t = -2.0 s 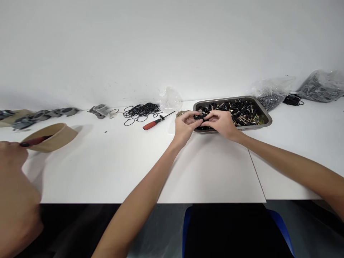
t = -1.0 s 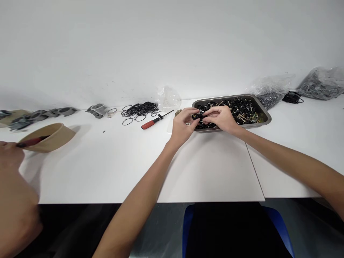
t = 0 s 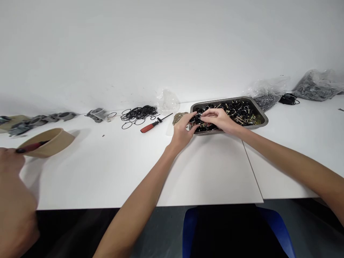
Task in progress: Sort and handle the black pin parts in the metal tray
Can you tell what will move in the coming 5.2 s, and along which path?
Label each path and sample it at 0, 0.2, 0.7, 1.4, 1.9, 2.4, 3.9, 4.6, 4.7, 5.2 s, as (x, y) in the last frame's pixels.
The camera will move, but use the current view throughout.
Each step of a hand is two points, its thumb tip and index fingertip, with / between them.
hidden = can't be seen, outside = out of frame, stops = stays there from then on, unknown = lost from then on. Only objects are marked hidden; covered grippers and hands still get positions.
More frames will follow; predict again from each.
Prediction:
left hand: (198, 124)/(198, 113) (198, 124)/(198, 114) (199, 124)/(198, 114) (200, 124)/(200, 113) (202, 126)/(203, 115) (202, 126)/(205, 115) (201, 125)/(203, 114) (197, 122)/(197, 112) (195, 121)/(195, 111) (187, 120)/(192, 116)
right hand: (200, 119)/(201, 118) (200, 123)/(200, 120) (200, 120)/(201, 118) (244, 123)/(243, 122) (221, 109)/(218, 111) (214, 111)/(211, 113) (205, 122)/(200, 113) (205, 121)/(208, 121) (205, 119)/(208, 119) (216, 112)/(216, 113)

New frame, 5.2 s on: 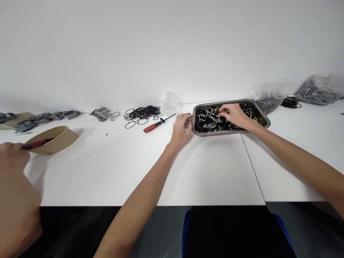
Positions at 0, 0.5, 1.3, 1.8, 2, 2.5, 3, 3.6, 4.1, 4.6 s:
left hand: (190, 121)/(194, 117) (191, 123)/(196, 121) (192, 123)/(197, 123) (192, 124)/(198, 124) (193, 123)/(198, 122) (203, 126)/(204, 124) (200, 126)/(202, 126) stops
right hand: (219, 114)/(218, 114) (221, 111)/(221, 110) (218, 114)/(218, 116) (215, 115)/(216, 115) (215, 115)/(217, 115) (212, 122)/(214, 122) (214, 122)/(213, 123) (215, 117)/(214, 116) (223, 108)/(220, 107) (223, 114)/(218, 113)

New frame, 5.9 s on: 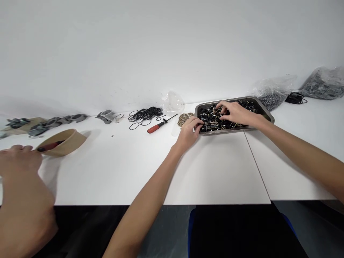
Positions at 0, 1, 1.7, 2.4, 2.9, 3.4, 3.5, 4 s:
black part with brass pin: hidden hidden (199, 118) (197, 116) (202, 120) (200, 120) (198, 118) (214, 148)
left hand: (201, 124)/(203, 125) (202, 121)/(201, 121) (200, 117)/(198, 117) (191, 113)/(189, 113) (201, 122)/(202, 118) (200, 124)/(200, 118) (197, 120)/(196, 115) (220, 143)/(215, 142)
right hand: (220, 118)/(215, 111) (211, 125)/(210, 126) (211, 125)/(199, 119) (211, 125)/(203, 123) (211, 125)/(206, 125) stops

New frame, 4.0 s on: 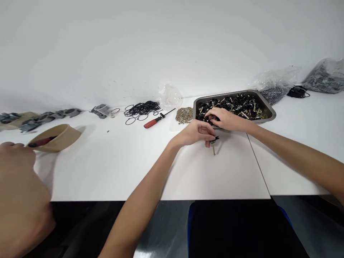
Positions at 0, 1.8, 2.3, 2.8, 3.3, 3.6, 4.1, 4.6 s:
red-handled screwdriver: (157, 120) (158, 120) (158, 120) (190, 118) (196, 122) (196, 123) (197, 125) (191, 125)
left hand: (219, 138)/(214, 137) (159, 120)/(157, 115) (163, 117)/(162, 120) (198, 117)/(196, 118) (204, 119)/(202, 116) (204, 120)/(202, 120) (205, 124)/(199, 125) (205, 124)/(189, 129)
right hand: (211, 119)/(205, 119) (210, 119)/(205, 119) (210, 120)/(206, 120) (211, 113)/(209, 98) (205, 122)/(202, 117) (205, 124)/(204, 116) (207, 123)/(204, 122) (207, 124)/(207, 122)

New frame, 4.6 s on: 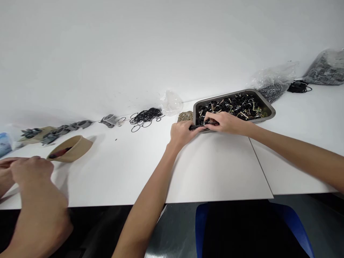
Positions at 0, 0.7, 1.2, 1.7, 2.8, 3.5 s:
red-handled screwdriver: (191, 128) (190, 129) (187, 127) (186, 127) (187, 126) (167, 116)
left hand: (205, 126)/(190, 132) (202, 126)/(191, 132) (196, 123)/(189, 130) (197, 123)/(190, 131) (198, 122)/(191, 130) (173, 110)/(168, 122)
right hand: (206, 126)/(206, 124) (208, 126)/(208, 125) (246, 98)/(242, 96) unknown

